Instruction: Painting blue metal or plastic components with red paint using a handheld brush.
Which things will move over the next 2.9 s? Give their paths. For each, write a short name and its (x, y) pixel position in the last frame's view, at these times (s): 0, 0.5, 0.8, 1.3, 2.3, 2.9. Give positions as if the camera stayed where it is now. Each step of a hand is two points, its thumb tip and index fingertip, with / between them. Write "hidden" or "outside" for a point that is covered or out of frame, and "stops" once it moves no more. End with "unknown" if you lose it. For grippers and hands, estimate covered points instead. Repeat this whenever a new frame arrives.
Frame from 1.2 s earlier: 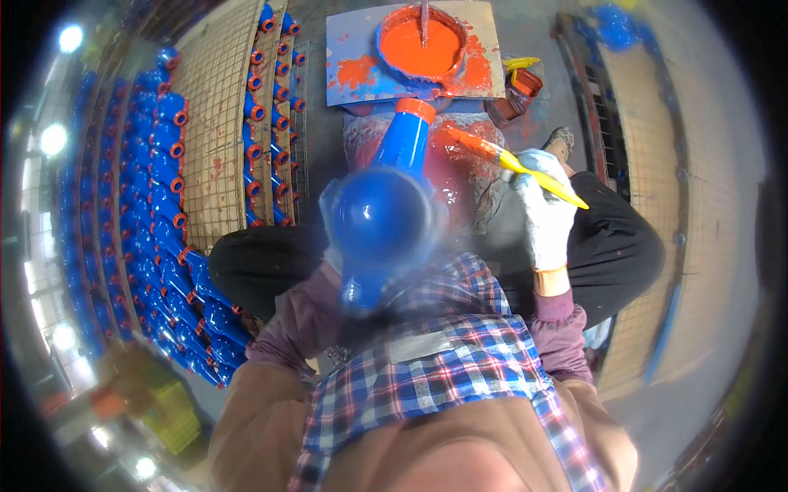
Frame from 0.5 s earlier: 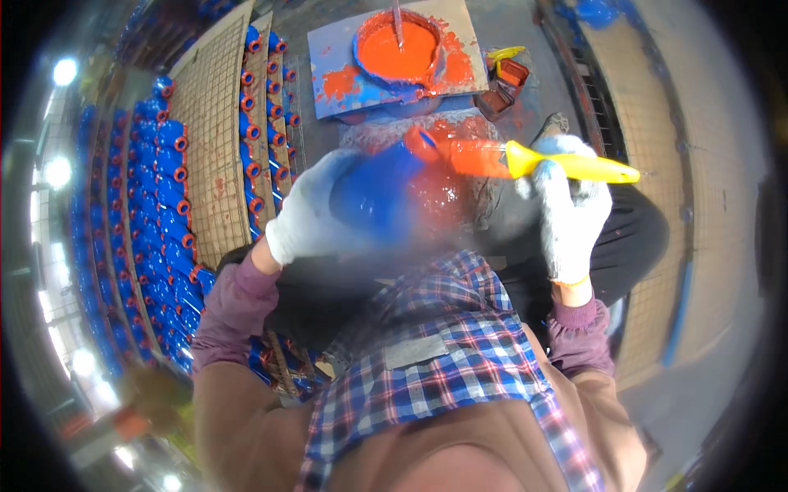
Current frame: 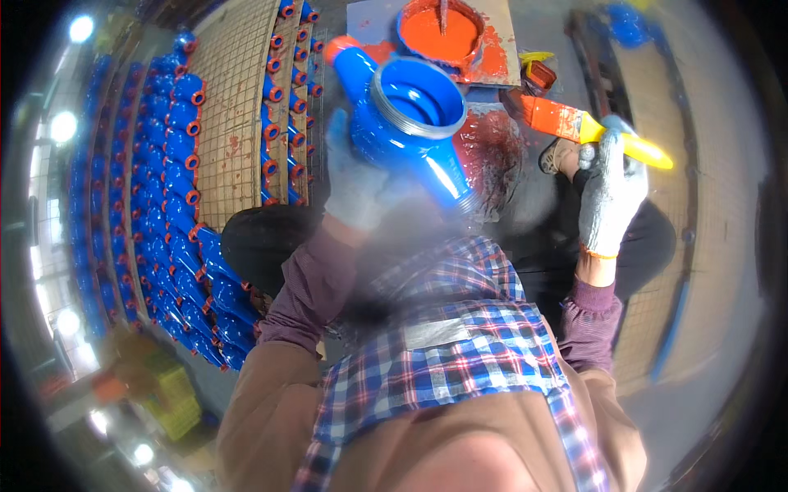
blue valve body: (401, 123) (394, 131) (387, 135) (385, 117) (429, 151) (416, 106)
yellow-handled paintbrush: (591, 130) (555, 82) (502, 37) (495, 40) (483, 77) (516, 126)
left hand: (360, 123)/(380, 98) (346, 88)/(408, 98) (355, 107)/(388, 107) (389, 146)/(367, 73) (425, 183)/(449, 180) (442, 133)/(393, 79)
right hand: (612, 133)/(609, 121) (570, 76)/(566, 70) (502, 30)/(510, 33) (489, 36)/(505, 39) (485, 55)/(487, 64) (515, 137)/(524, 118)

